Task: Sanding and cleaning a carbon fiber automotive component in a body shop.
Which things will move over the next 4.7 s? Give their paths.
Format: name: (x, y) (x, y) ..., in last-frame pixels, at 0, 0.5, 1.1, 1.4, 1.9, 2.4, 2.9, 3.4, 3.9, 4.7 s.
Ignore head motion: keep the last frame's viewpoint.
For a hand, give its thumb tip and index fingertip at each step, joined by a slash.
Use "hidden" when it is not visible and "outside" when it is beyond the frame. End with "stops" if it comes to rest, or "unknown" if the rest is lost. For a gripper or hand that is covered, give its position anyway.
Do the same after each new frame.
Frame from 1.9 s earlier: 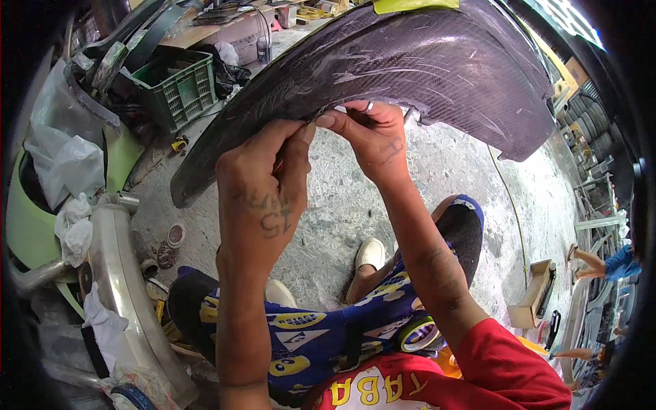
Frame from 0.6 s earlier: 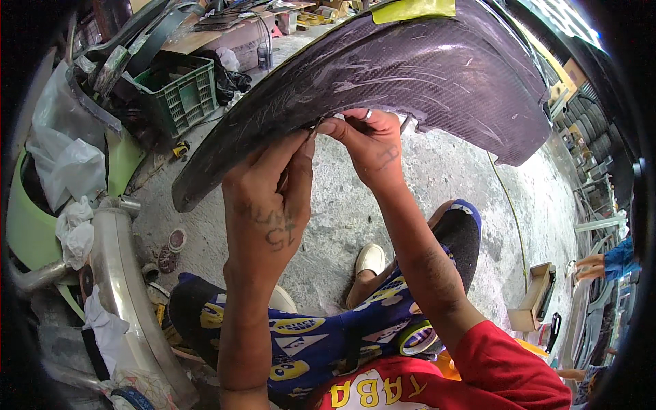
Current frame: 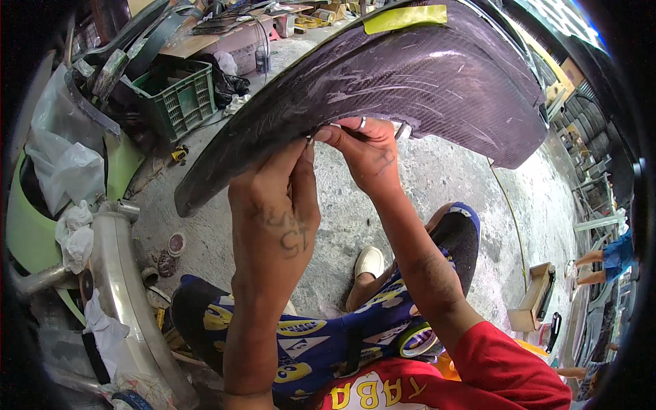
thin metal hand file: (290, 184) (283, 186) (275, 188) (271, 187) (288, 185) (288, 181) (282, 178) (282, 192) (288, 180) (290, 170)
left hand: (309, 151)/(314, 139) (309, 149)/(311, 136) (311, 148)/(308, 139) (303, 149)/(306, 139) (317, 151)/(317, 143) (309, 148)/(310, 143) (309, 145)/(303, 141) (312, 162)/(310, 156) (312, 159)/(309, 154) (320, 145)/(316, 135)
right hand: (319, 133)/(317, 124) (318, 138)/(316, 127) (319, 135)/(316, 125) (318, 137)/(316, 123) (321, 134)/(319, 123) (317, 130)/(315, 123) (316, 135)/(315, 125) (326, 160)/(323, 142) (366, 127)/(346, 137) (329, 129)/(326, 117)

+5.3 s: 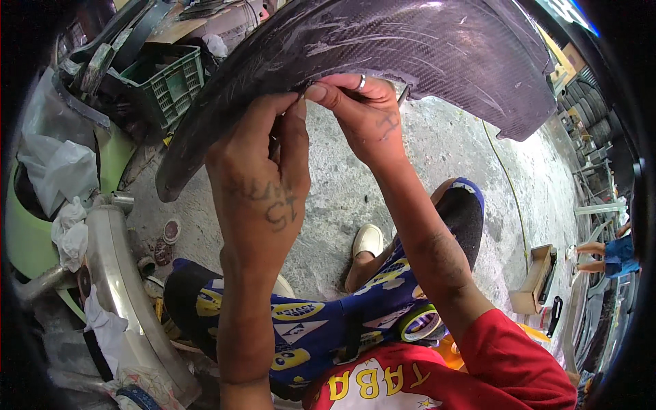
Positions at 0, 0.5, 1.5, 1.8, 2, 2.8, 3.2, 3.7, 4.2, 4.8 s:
thin metal hand file: (275, 146) (276, 144) (247, 157) (293, 248) (348, 256) (293, 240) (370, 274) (210, 331) (252, 320) (259, 319)
green masking tape roll: (420, 324) (420, 324) (420, 324) (420, 324) (420, 324) (420, 324) (420, 324) (422, 319) (322, 235) hidden
left hand: (300, 110)/(297, 108) (299, 103)/(297, 109) (281, 120)/(279, 115) (337, 223)/(322, 198) (331, 280)/(321, 251) (359, 236)/(359, 235) (379, 322)/(362, 327) (232, 334)/(236, 339) (272, 319)/(272, 323) (274, 343)/(276, 345)
right hand: (312, 92)/(306, 82) (307, 91)/(304, 83) (317, 106)/(315, 87) (351, 206)/(338, 195) (413, 212)/(402, 209) (443, 218)/(435, 209) (428, 292)/(415, 269) (411, 309)/(406, 300) (323, 215)/(325, 213) (328, 234)/(330, 234)

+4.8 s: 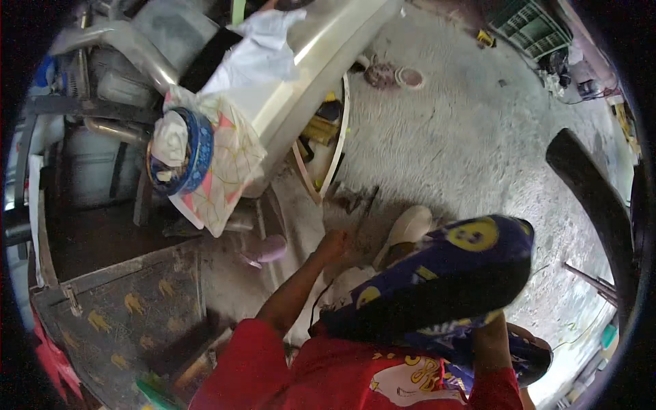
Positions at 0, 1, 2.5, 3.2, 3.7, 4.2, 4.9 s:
left hand: (347, 236)/(345, 237) (353, 232)/(352, 230) (522, 300)/(523, 290) (524, 282)/(520, 269) (405, 241)/(403, 226) (451, 207)/(454, 191) (418, 179)/(415, 182)
right hand: (472, 251)/(471, 251) (478, 262)/(485, 251) outside (521, 402)/(531, 397) (517, 403)/(528, 386) outside/(522, 401) (555, 347)/(557, 326)

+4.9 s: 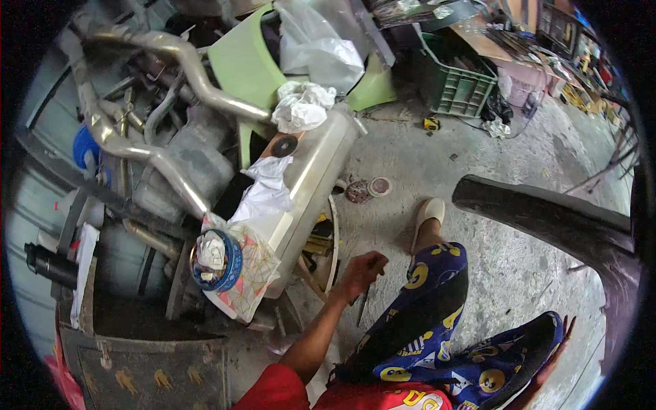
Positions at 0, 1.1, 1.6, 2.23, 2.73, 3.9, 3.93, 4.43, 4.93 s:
crumpled white wiping rag: (211, 251) (212, 248) (403, 340) (591, 310) (571, 266) (539, 240) (547, 242) (548, 231) (487, 205)
left hand: (385, 259)/(385, 262) (215, 245)/(206, 231) (360, 311)/(364, 282) (579, 316)/(594, 295) (566, 266)/(585, 262) (541, 243)/(553, 230) (551, 246)/(561, 230) (560, 237)/(557, 220) (491, 200)/(488, 191)
right hand: (568, 331)/(563, 317) (520, 313)/(505, 301) (508, 383)/(544, 342) (582, 303)/(592, 279) unknown

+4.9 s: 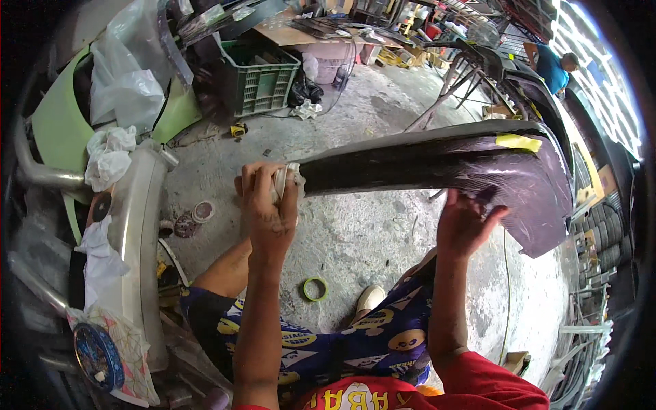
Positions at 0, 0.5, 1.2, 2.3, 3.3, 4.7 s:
carbon fiber bumper: (512, 164) (512, 164) (512, 164) (512, 164) (524, 173) (520, 138)
crumpled white wiping rag: (285, 182) (392, 174) (489, 166) (472, 190) (433, 164) (412, 87)
left hand: (291, 176)/(285, 168) (406, 170)/(393, 152) (492, 170)/(495, 149) (462, 211)/(480, 190) (437, 185)/(449, 139) (428, 126)/(406, 46)
right hand: (507, 208)/(497, 175) (466, 190)/(446, 168) (437, 191)/(423, 189) (419, 197)/(420, 201) (456, 175)/(424, 178) (554, 222)/(551, 205)

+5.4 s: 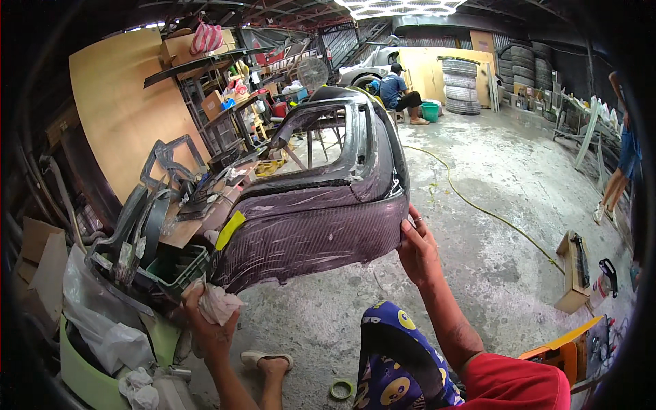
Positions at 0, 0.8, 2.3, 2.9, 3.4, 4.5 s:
carbon fiber bumper: (320, 205) (318, 212) (287, 215) (291, 210) (303, 204) (302, 204)
crumpled white wiping rag: (214, 302) (213, 303) (194, 304) (187, 333) (263, 244) (236, 262)
left hand: (240, 307)/(199, 285) (235, 303)/(199, 287) (205, 301)/(180, 286) (184, 328)/(161, 318) (273, 243)/(262, 222) (243, 254)/(230, 242)
right hand: (407, 220)/(402, 202) (394, 230)/(388, 215) (372, 222)/(367, 213) (373, 227)/(365, 214) (383, 236)/(359, 241) (376, 230)/(362, 244)

